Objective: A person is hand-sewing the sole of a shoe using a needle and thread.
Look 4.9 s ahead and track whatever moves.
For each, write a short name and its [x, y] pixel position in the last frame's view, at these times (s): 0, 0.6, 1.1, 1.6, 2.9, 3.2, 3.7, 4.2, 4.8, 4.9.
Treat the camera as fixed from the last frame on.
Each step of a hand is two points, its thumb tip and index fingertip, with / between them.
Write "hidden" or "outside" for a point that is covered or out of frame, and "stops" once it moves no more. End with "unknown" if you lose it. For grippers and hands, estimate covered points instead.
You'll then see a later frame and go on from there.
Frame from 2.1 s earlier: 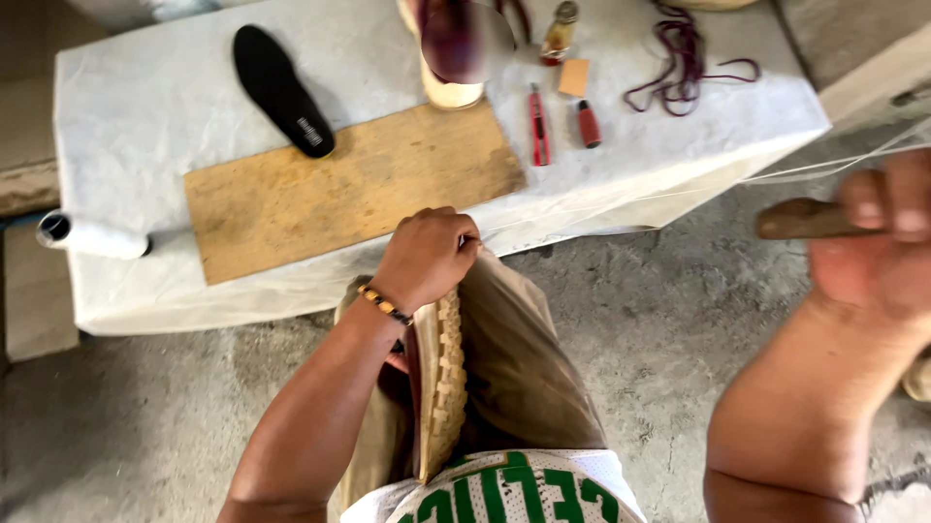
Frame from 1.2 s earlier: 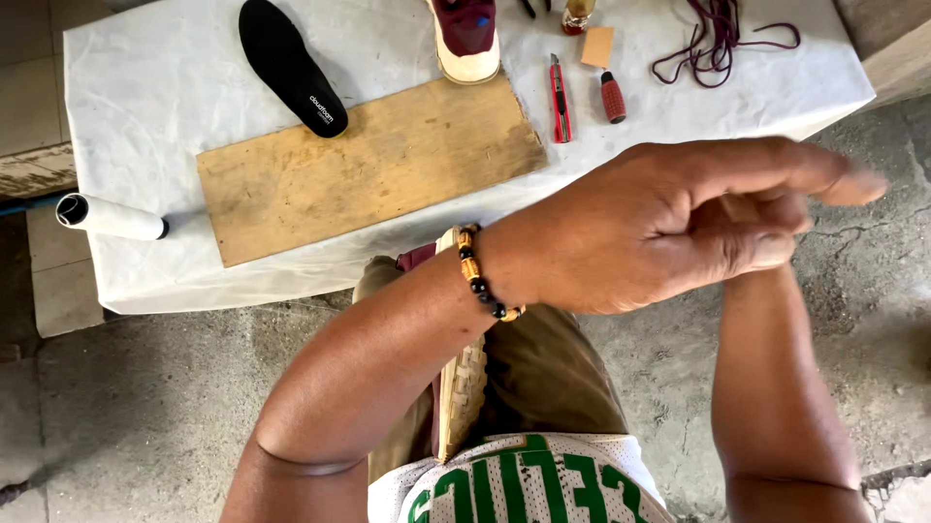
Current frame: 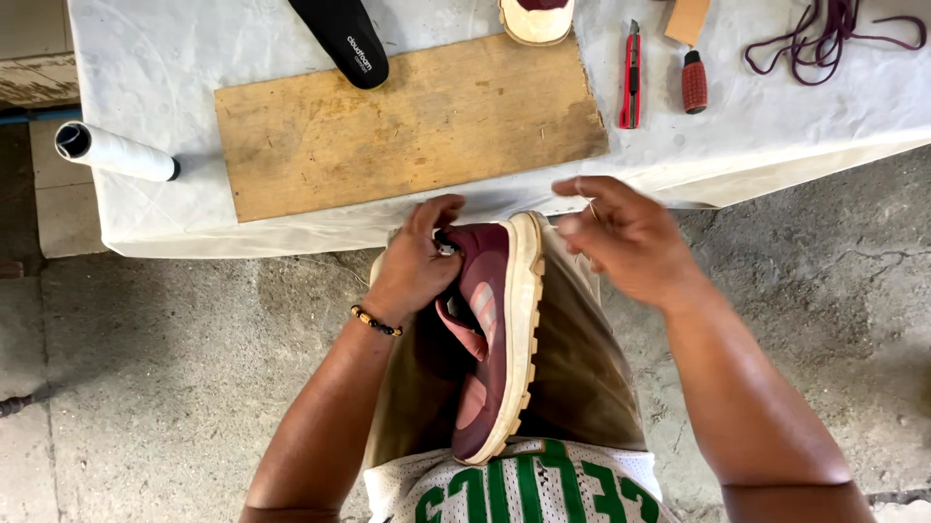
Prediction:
wooden-handled sewing awl: [599, 221] [590, 233] [570, 230] [562, 236] [610, 241] [615, 223] [597, 226] [606, 293] stops
white sewing thread: [560, 221] [429, 246] [453, 245] [436, 249] [568, 238] [569, 241] [554, 237] stops
left hand: [462, 256]/[466, 207] [375, 231]/[376, 258] [451, 261]/[431, 262] [404, 254]/[390, 273] [487, 277]/[478, 283] [486, 279]/[479, 282] [492, 272]/[489, 279] [496, 272]/[496, 270] stops
right hand: [576, 227]/[576, 202] [535, 244]/[574, 244] [520, 242]/[564, 244] [517, 240]/[556, 252] [577, 239]/[570, 219] [609, 205]/[607, 203] [587, 236]/[576, 216] [604, 299]/[580, 267] stops

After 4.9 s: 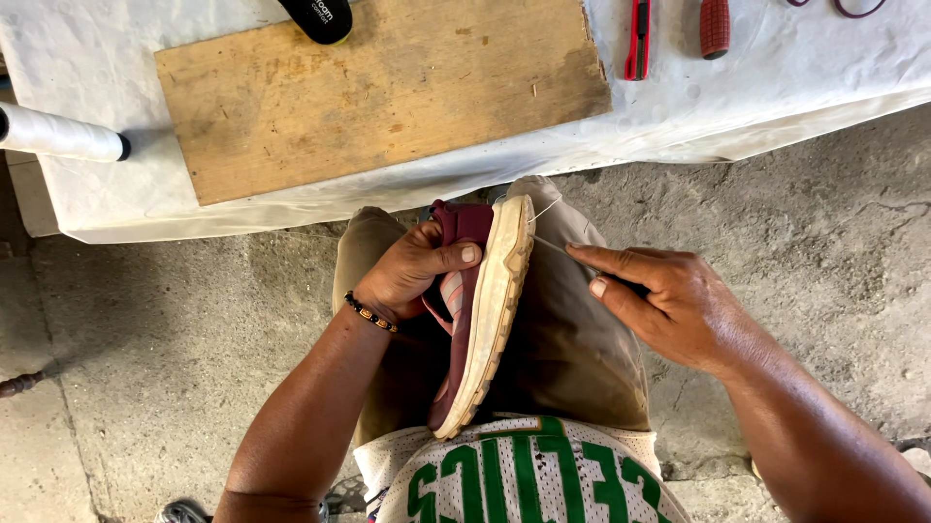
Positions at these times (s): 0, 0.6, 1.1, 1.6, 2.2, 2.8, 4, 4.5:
maroon sneaker with cream sole: [479, 309] [487, 317] [491, 316] [490, 312] [495, 311] [499, 317] [495, 326] [499, 329]
wooden-handled sewing awl: [598, 270] [604, 252] [588, 245] [580, 239] [599, 235] [608, 242] [576, 247] [584, 253]
left hand: [484, 255]/[484, 251] [502, 264]/[500, 258] [510, 261]/[498, 266] [504, 259]/[503, 251] [397, 196]/[385, 223] [454, 242]/[462, 232] [482, 266]/[490, 259] [482, 268]/[494, 257]
right hand: [597, 276]/[570, 249] [632, 270]/[589, 243] [608, 263]/[574, 242] [581, 237]/[548, 228] [594, 250]/[568, 228] [597, 254]/[578, 232] [553, 255]/[576, 264] [550, 263]/[597, 265]

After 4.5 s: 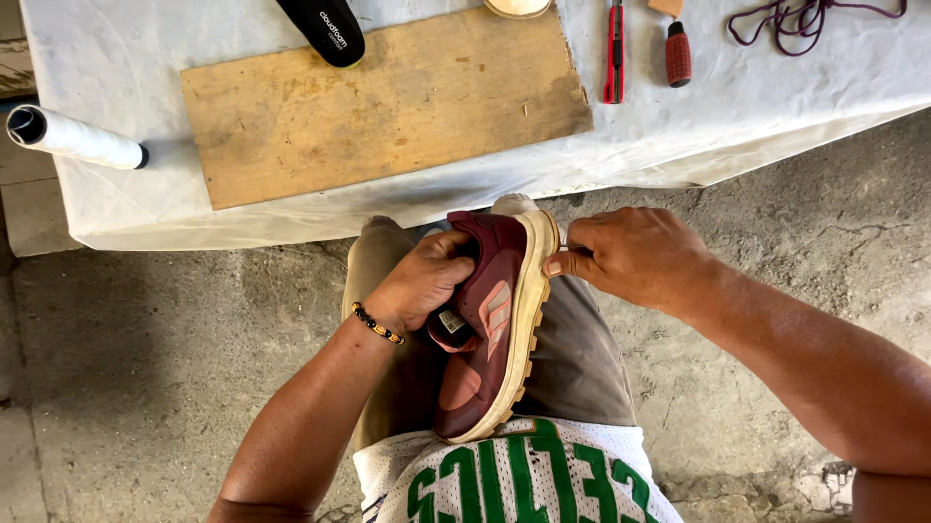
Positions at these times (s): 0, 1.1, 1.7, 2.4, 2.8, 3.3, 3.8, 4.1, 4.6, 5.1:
wooden-handled sewing awl: [575, 250] [617, 255] [574, 237] [567, 238] [582, 233] [588, 242] [609, 261] [593, 237] [586, 238] [598, 238]
white sewing thread: hidden [569, 224] [424, 234] [550, 236] [548, 229] [552, 232] [552, 232] [552, 225] [551, 231] [557, 232]
left hand: [481, 267]/[493, 257] [471, 262]/[471, 251] [399, 237]/[388, 259] [471, 265]/[450, 191] [475, 264]/[461, 191] stops
right hand: [545, 258]/[587, 262] [633, 209]/[624, 231] [512, 255]/[556, 247] [561, 249]/[557, 246] [582, 230]/[569, 222] [581, 242]/[566, 232] [597, 256]/[578, 247] [585, 237]/[572, 225] [575, 239]/[565, 234] [588, 238]/[579, 232]

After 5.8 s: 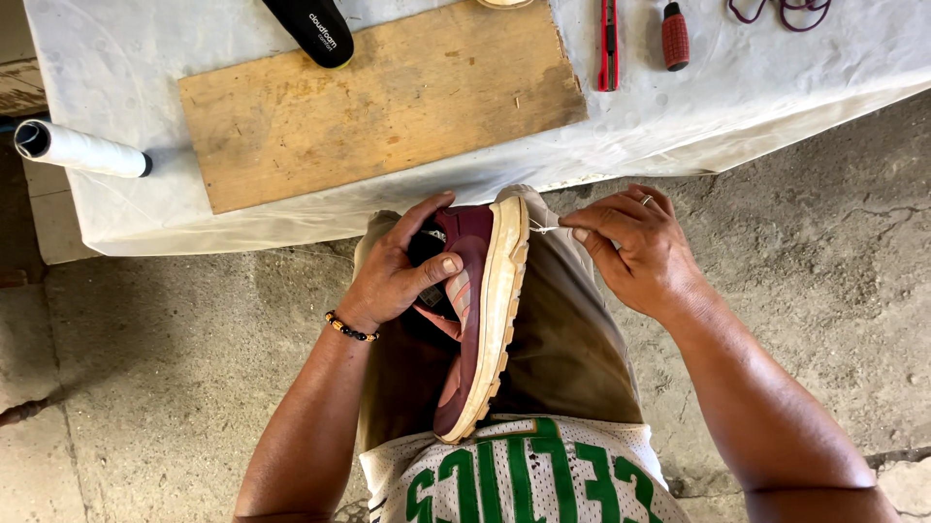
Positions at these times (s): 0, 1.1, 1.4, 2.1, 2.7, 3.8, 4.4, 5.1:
maroon sneaker with cream sole: [479, 317] [476, 336] [471, 342] [469, 343] [477, 319] stops
wooden-handled sewing awl: [579, 230] [786, 165] [642, 209] [880, 198] [623, 208] [583, 225] [627, 256] [566, 230]
white sewing thread: [544, 228] [730, 134] [595, 149] [623, 200] [558, 217] [538, 218] [550, 227] [541, 227]
left hand: [462, 258]/[450, 191] [556, 213]/[554, 201] [604, 168]/[599, 176] [593, 226]/[590, 220] [507, 171]/[501, 162] [434, 178]/[437, 178] [423, 212]/[416, 238] [432, 242]/[418, 249]
right hand: [574, 228]/[566, 222] [786, 190]/[720, 155] [602, 227]/[621, 236] outside/[872, 154] [615, 212]/[611, 187] [566, 239]/[557, 198] [634, 221]/[598, 246] [508, 241]/[553, 236]

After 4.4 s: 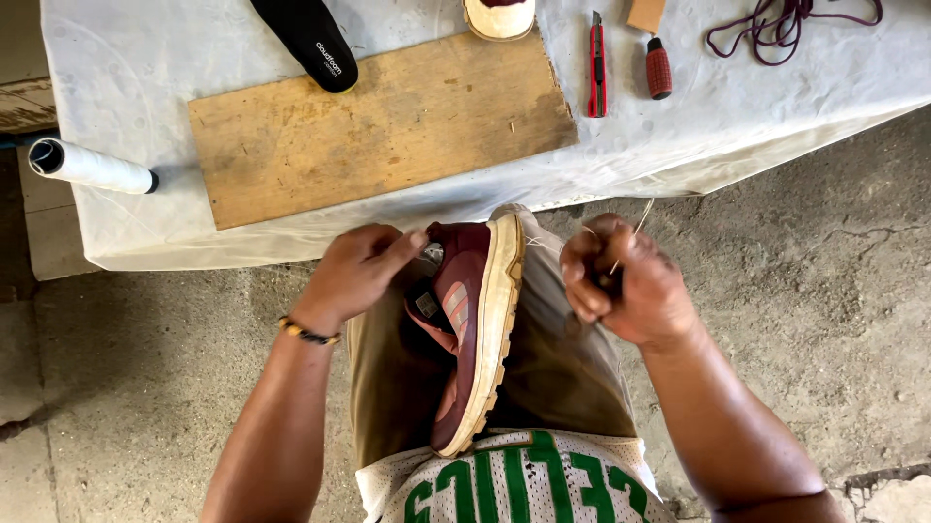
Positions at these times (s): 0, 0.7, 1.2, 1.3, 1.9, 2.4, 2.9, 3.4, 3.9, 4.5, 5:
maroon sneaker with cream sole: [471, 331] [470, 332] [468, 334] [469, 334] [474, 330] [475, 329] [473, 327] [476, 328] [478, 326] [475, 324] [497, 327]
wooden-handled sewing awl: [614, 269] [557, 246] [545, 247] [547, 248] [596, 234] [586, 290] [587, 289] [592, 285] [577, 260] [553, 252] [575, 234]
white sewing thread: [541, 241] [533, 243] [411, 253] [409, 255] [530, 235] [530, 235] [530, 235] [530, 235] [530, 235] hidden hidden
left hand: [420, 228]/[413, 253] [428, 257]/[415, 264] [378, 255]/[362, 277] [370, 256]/[356, 278] [424, 239]/[413, 249] [482, 279]/[478, 274] [482, 278]/[479, 272] [486, 278]/[480, 272] [486, 279]/[490, 260] [493, 272]/[490, 263] [488, 248]/[489, 250]
right hand: [620, 236]/[588, 260] [502, 256]/[545, 251] [501, 259]/[535, 263] [503, 259]/[536, 265] [582, 235]/[579, 210] [582, 301]/[560, 269] [583, 298]/[564, 272] [589, 292]/[567, 270] [595, 276]/[560, 254] [560, 245]/[537, 243] [570, 246]/[557, 238]

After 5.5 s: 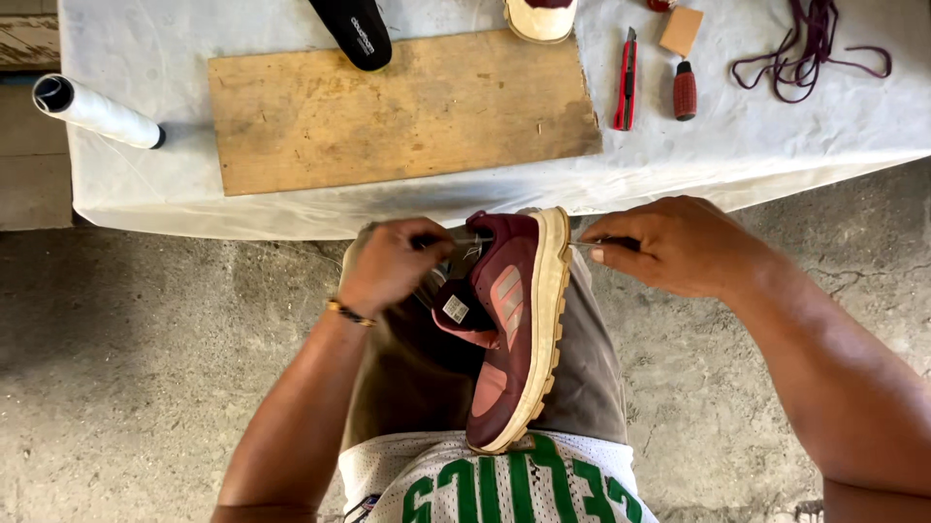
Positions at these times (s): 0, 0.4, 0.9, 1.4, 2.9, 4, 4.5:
wooden-handled sewing awl: [611, 243] [592, 246] [589, 248] [628, 249] [600, 245] [609, 249] [623, 260]
white sewing thread: [468, 243] [501, 243] [544, 244] [591, 245] [579, 248] [580, 243] [595, 246]
left hand: [456, 245]/[455, 238] [485, 237]/[491, 232] [504, 264]/[522, 253] [500, 268]/[512, 252] [483, 250]/[473, 192] [491, 247]/[490, 193] [497, 249]/[490, 187]
right hand: [602, 246]/[589, 239] [587, 245]/[590, 253] [575, 253]/[592, 264] [573, 264]/[634, 268] [600, 258]/[587, 249] [610, 250]/[598, 242] [629, 262]/[607, 260]

